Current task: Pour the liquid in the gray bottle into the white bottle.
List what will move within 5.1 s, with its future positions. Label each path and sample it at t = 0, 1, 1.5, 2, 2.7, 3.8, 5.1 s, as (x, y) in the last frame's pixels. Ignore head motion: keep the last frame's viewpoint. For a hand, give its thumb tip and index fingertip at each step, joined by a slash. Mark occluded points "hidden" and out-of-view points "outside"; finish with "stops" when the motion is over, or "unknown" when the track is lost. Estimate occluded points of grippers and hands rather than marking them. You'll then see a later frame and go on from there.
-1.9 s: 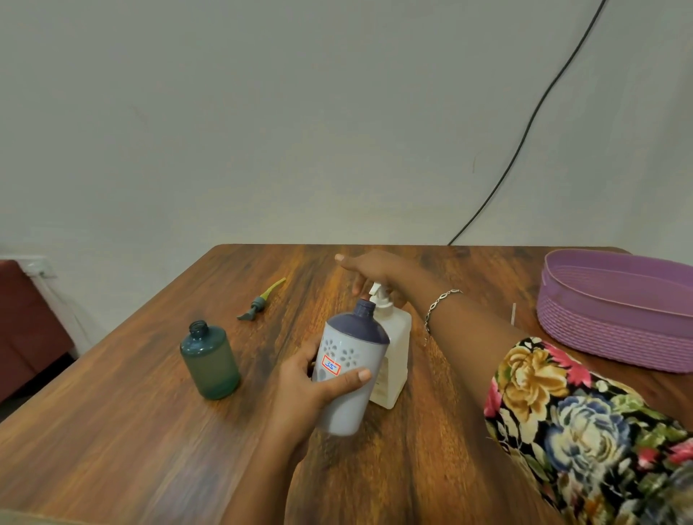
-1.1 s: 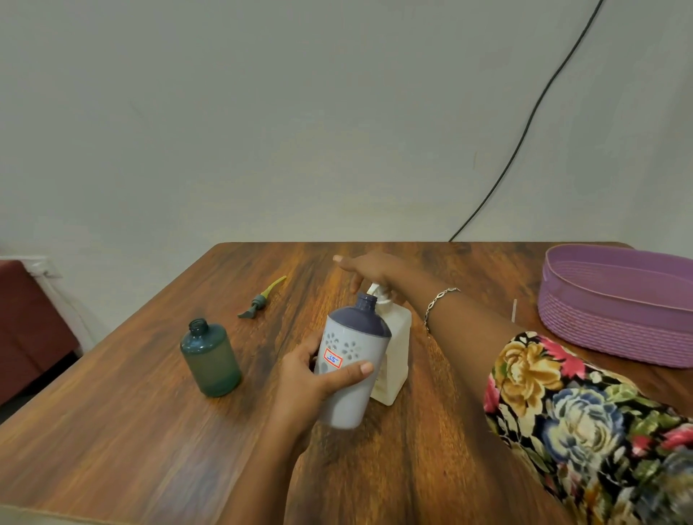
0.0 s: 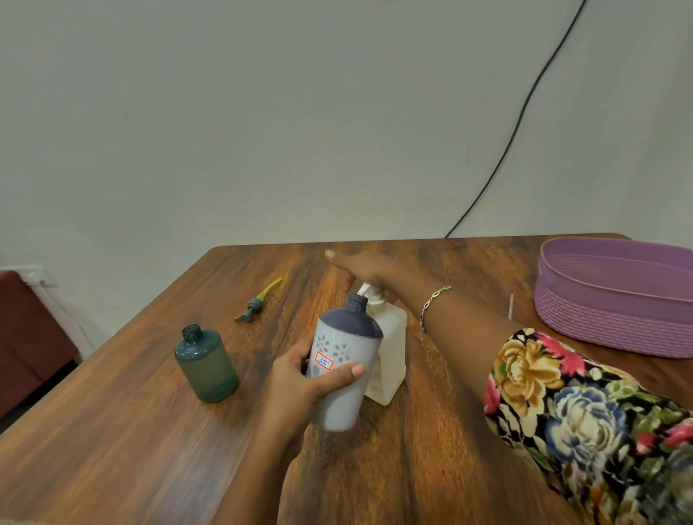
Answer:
right hand: (327, 247)/(345, 279) (336, 241)/(356, 272) (331, 256)/(350, 271) (328, 257)/(349, 273) (330, 260)/(352, 272) (328, 253)/(348, 278) (324, 243)/(347, 275)

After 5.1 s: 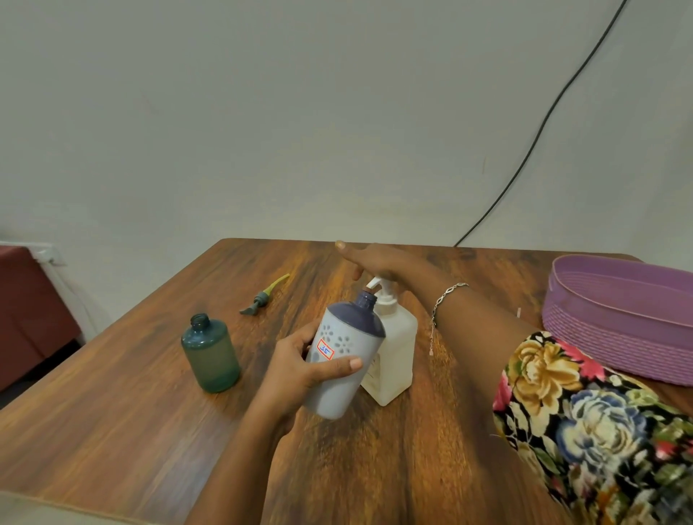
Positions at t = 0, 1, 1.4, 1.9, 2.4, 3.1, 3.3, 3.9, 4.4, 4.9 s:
right hand: (336, 240)/(355, 274) (340, 255)/(358, 277) (339, 242)/(356, 272) (338, 240)/(353, 286) (349, 233)/(357, 284) (344, 240)/(360, 268) (340, 247)/(357, 271) (337, 245)/(354, 279) (343, 249)/(360, 282) (330, 256)/(353, 278)

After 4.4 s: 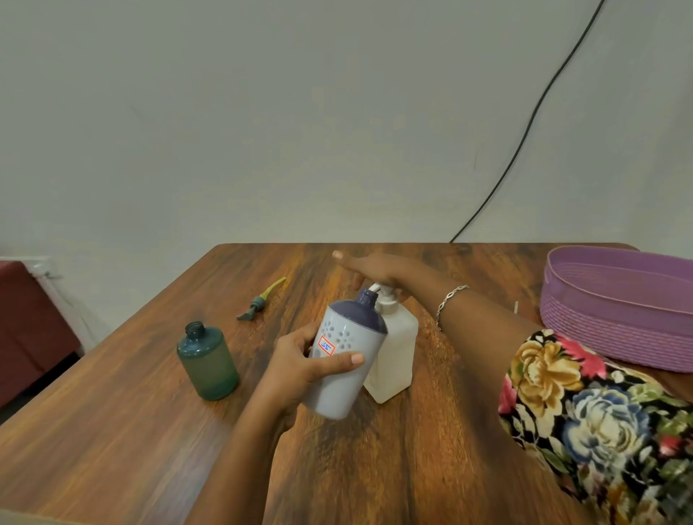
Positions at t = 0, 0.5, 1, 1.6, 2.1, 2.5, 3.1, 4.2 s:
right hand: (335, 251)/(355, 283) (322, 258)/(348, 279) (331, 259)/(356, 274) (334, 253)/(354, 267) (330, 248)/(351, 267) (329, 239)/(348, 287) (330, 241)/(350, 273) (335, 238)/(354, 266)

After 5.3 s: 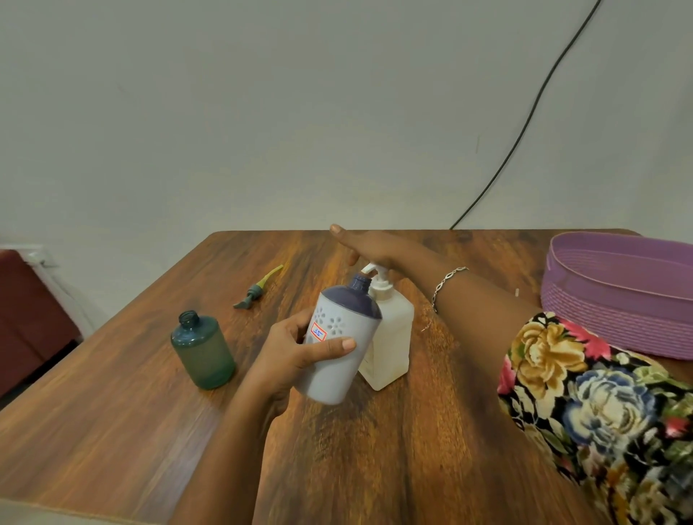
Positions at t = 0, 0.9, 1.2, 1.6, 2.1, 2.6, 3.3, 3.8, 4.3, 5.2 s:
right hand: (331, 227)/(350, 256) (331, 229)/(351, 261) (331, 242)/(351, 264) (331, 230)/(350, 262) (329, 226)/(350, 258) (329, 231)/(349, 264) (330, 228)/(348, 261) (329, 226)/(346, 256) (326, 244)/(349, 265) (323, 235)/(346, 262)

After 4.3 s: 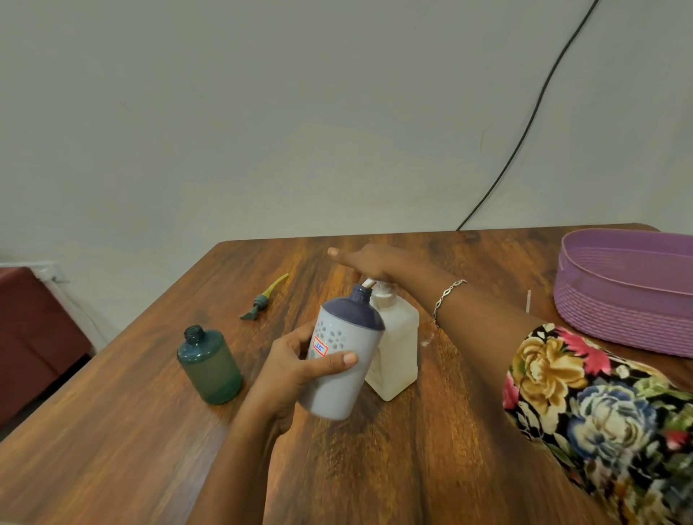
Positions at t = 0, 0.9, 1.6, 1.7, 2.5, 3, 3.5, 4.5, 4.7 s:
gray bottle with dark purple top: (342, 354) (338, 351) (337, 359) (337, 359) (337, 361) (340, 354) (343, 345) (306, 327) (300, 330)
left hand: (353, 365)/(350, 334) (348, 363)/(345, 332) (345, 370)/(344, 332) (345, 371)/(343, 336) (347, 370)/(344, 337) (351, 373)/(341, 322) (355, 374)/(341, 314) (318, 349)/(300, 292) (309, 356)/(293, 301)
right hand: (329, 248)/(353, 268) (325, 239)/(351, 266) (325, 241)/(347, 265) (326, 245)/(347, 266) (329, 253)/(346, 273) (335, 227)/(338, 268) (359, 196)/(332, 246) (276, 293)/(298, 237) (260, 327)/(293, 266)

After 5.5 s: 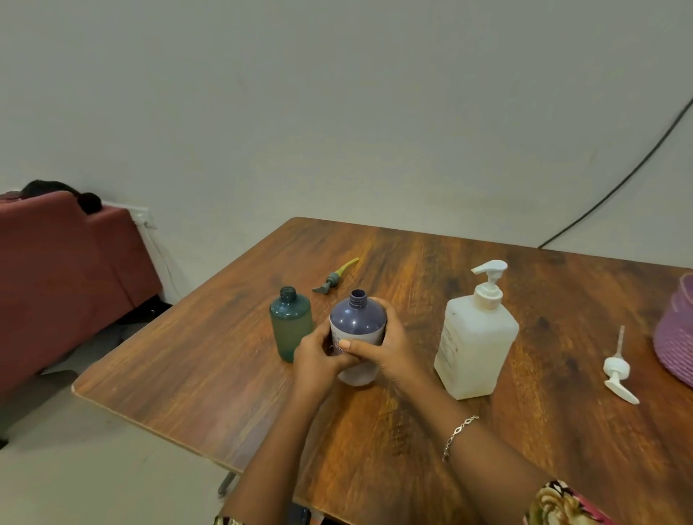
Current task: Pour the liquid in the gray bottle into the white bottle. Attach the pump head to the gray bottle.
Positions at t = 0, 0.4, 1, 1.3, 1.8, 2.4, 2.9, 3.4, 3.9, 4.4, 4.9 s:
gray bottle with dark purple top: (358, 337) (335, 332) (332, 332) (325, 328) (327, 335) stops
white pump head with dip tube: (617, 368) (617, 368) (617, 368) (617, 368) (617, 368) (617, 368) (617, 368) (616, 368) (626, 371) (670, 313) (605, 233)
left hand: (363, 355)/(354, 322) (330, 341)/(322, 343) (326, 343)/(314, 330) (331, 339)/(298, 319) (403, 375)/(391, 338) (577, 406)/(553, 355) (666, 423)/(611, 342) (675, 426)/(613, 344) (673, 421)/(611, 335) outside/(665, 316) (636, 322)/(594, 249)
right hand: (335, 351)/(361, 302) (312, 345)/(337, 299) (311, 344)/(335, 298) (322, 330)/(343, 296) (401, 365)/(395, 337) (564, 393)/(546, 365) (639, 374)/(619, 360) (606, 374)/(585, 356) (618, 373)/(597, 349) (666, 315)/(666, 288) (599, 238)/(611, 202)

